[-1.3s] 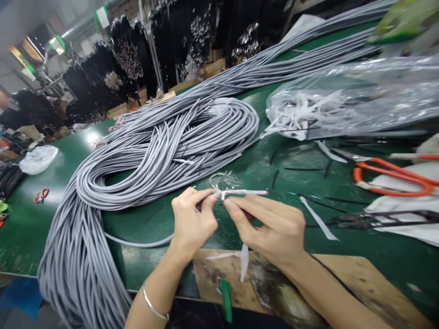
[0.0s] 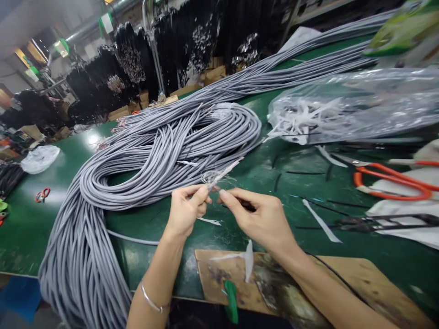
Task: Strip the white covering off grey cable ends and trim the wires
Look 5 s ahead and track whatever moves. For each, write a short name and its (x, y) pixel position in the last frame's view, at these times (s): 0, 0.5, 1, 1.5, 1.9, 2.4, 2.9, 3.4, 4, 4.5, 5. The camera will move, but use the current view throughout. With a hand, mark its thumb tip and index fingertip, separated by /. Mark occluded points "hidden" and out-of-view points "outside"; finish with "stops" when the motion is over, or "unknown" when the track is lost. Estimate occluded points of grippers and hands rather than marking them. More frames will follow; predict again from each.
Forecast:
grey cable with stripped end: (209, 186) (217, 186) (212, 185) (225, 188) (230, 191) (228, 191) (223, 192) (221, 194) (208, 191) (211, 185) (219, 190)
thin black pick tool: (246, 205) (247, 204) (247, 204) (256, 203) (262, 205) (261, 206) (255, 217) (253, 210) (250, 202) hidden hidden
left hand: (217, 185)/(219, 191) (224, 186)/(222, 192) (219, 184)/(219, 191) (230, 192)/(229, 191) (228, 194)/(230, 196) (234, 192)/(230, 199) (234, 191)/(226, 200) (228, 191)/(220, 200) (200, 172)/(208, 185) (221, 187)/(217, 187) (219, 193)/(225, 185)
right hand: (220, 193)/(219, 207) (221, 193)/(228, 213) (222, 193)/(224, 210) (230, 191)/(228, 205) (234, 190)/(230, 204) (234, 192)/(230, 205) (230, 200)/(226, 209) (223, 204)/(220, 213) (216, 198)/(235, 198) (276, 184)/(280, 188) (242, 188)/(241, 195)

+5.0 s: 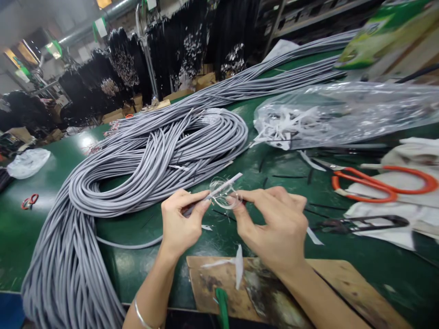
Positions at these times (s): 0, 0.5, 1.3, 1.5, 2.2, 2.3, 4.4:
grey cable with stripped end: (208, 197) (216, 201) (213, 200) (210, 199) (193, 201) (195, 198) (206, 192)
left hand: (208, 200)/(214, 191) (213, 203)/(220, 199) (222, 204)/(222, 208) (218, 202)/(218, 207) (168, 180)/(204, 202) (170, 180)/(209, 204) (210, 192)/(209, 206)
right hand: (230, 196)/(229, 202) (225, 198)/(227, 208) (239, 196)/(239, 200) (238, 197)/(238, 201) (212, 206)/(231, 202) (205, 209)/(225, 198) (231, 188)/(231, 195)

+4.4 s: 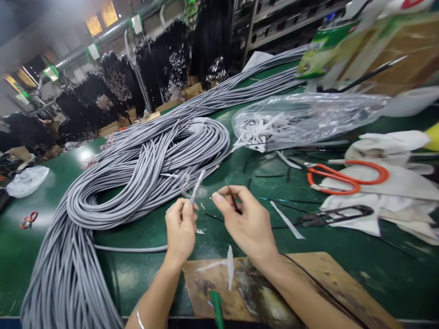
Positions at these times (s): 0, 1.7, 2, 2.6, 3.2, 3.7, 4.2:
grey cable with stripped end: (193, 198) hidden (181, 196) (202, 203) (196, 200) (190, 209) (195, 209)
thin black pick tool: (233, 200) (229, 204) (289, 195) (230, 214) (221, 217) (223, 217) (282, 207)
right hand: (213, 193)/(215, 200) (198, 207)/(210, 193) (241, 183)/(253, 181) (198, 209)/(204, 197) (196, 212)/(201, 214) (198, 210)/(204, 213) (244, 188)/(255, 190)

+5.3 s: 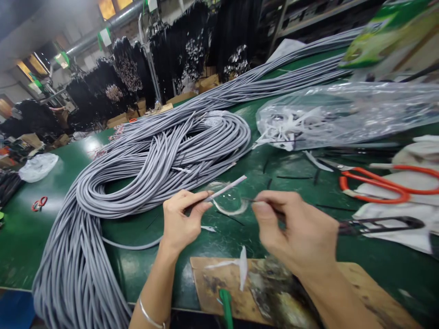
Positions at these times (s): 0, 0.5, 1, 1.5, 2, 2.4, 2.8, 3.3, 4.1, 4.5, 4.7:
grey cable with stripped end: (208, 199) (214, 202) (218, 201) (221, 203) (232, 202) (204, 199) (208, 201) (215, 204) stops
thin black pick tool: (276, 212) hidden hidden hidden hidden (260, 216) (251, 217) (244, 214) hidden hidden hidden
left hand: (209, 202)/(214, 194) (215, 206)/(219, 201) (214, 204)/(221, 200) (215, 205)/(225, 201) (216, 210)/(237, 212) (207, 203)/(187, 210) (208, 206)/(184, 209) (215, 208)/(216, 190) (200, 201)/(208, 199) (203, 202)/(214, 204) (201, 202)/(212, 206)
right hand: (253, 200)/(249, 203) (234, 198)/(236, 203) (236, 198)/(237, 204) (233, 200)/(235, 209) (253, 196)/(254, 207) (242, 201)/(239, 208) (227, 207)/(221, 208) (229, 206)/(224, 211) (233, 199)/(229, 202) (229, 199)/(224, 204) (228, 200)/(225, 204)

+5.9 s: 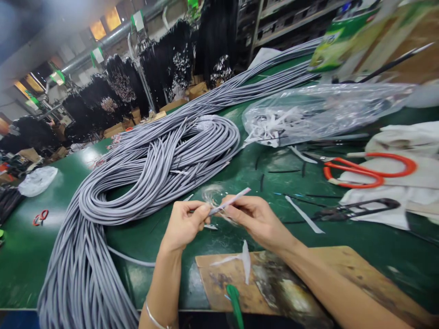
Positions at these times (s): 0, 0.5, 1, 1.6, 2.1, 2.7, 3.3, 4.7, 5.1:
grey cable with stripped end: (213, 211) (216, 209) (221, 206) (221, 211) (221, 203) (166, 188) (196, 200) (206, 202) (202, 196)
left hand: (219, 202)/(212, 221) (219, 204)/(220, 208) (212, 206)/(225, 210) (226, 216)/(230, 212) (225, 203)/(218, 209) (185, 195)/(185, 201) (197, 195)/(199, 194) (215, 203)/(219, 223) (206, 200)/(210, 208)
right hand: (220, 208)/(221, 219) (232, 206)/(229, 214) (246, 202)/(240, 212) (254, 197)/(249, 212) (255, 199)/(258, 226) (333, 163)/(340, 208) (198, 207)/(192, 188) (205, 196)/(210, 188) (215, 195)/(220, 184)

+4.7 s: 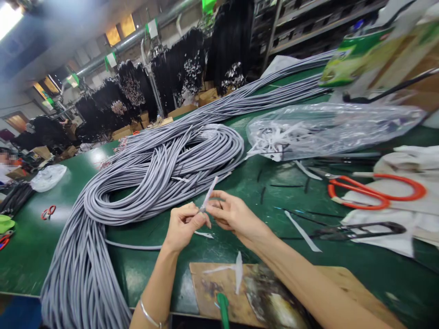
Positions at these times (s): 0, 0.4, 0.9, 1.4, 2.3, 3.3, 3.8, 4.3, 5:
grey cable with stripped end: (202, 209) (199, 204) (205, 206) (203, 212) (189, 215) (202, 207) (205, 206) (195, 204) (208, 217)
thin black pick tool: hidden (244, 216) (231, 214) (225, 215) (224, 210) (225, 216) (227, 210) (221, 215) (238, 210)
left hand: (208, 211)/(212, 231) (203, 207)/(206, 216) (205, 208)/(207, 228) (189, 202)/(186, 212) (188, 201)/(193, 208) (210, 208)/(208, 215) (210, 211)/(206, 197) (201, 204)/(198, 196) (215, 210)/(217, 219)
right hand: (201, 204)/(209, 196) (210, 203)/(216, 194) (209, 205)/(202, 204) (209, 206)/(216, 218) (210, 202)/(215, 213) (208, 202)/(210, 216) (204, 202)/(199, 200) (207, 208)/(219, 224) (212, 200)/(211, 208)

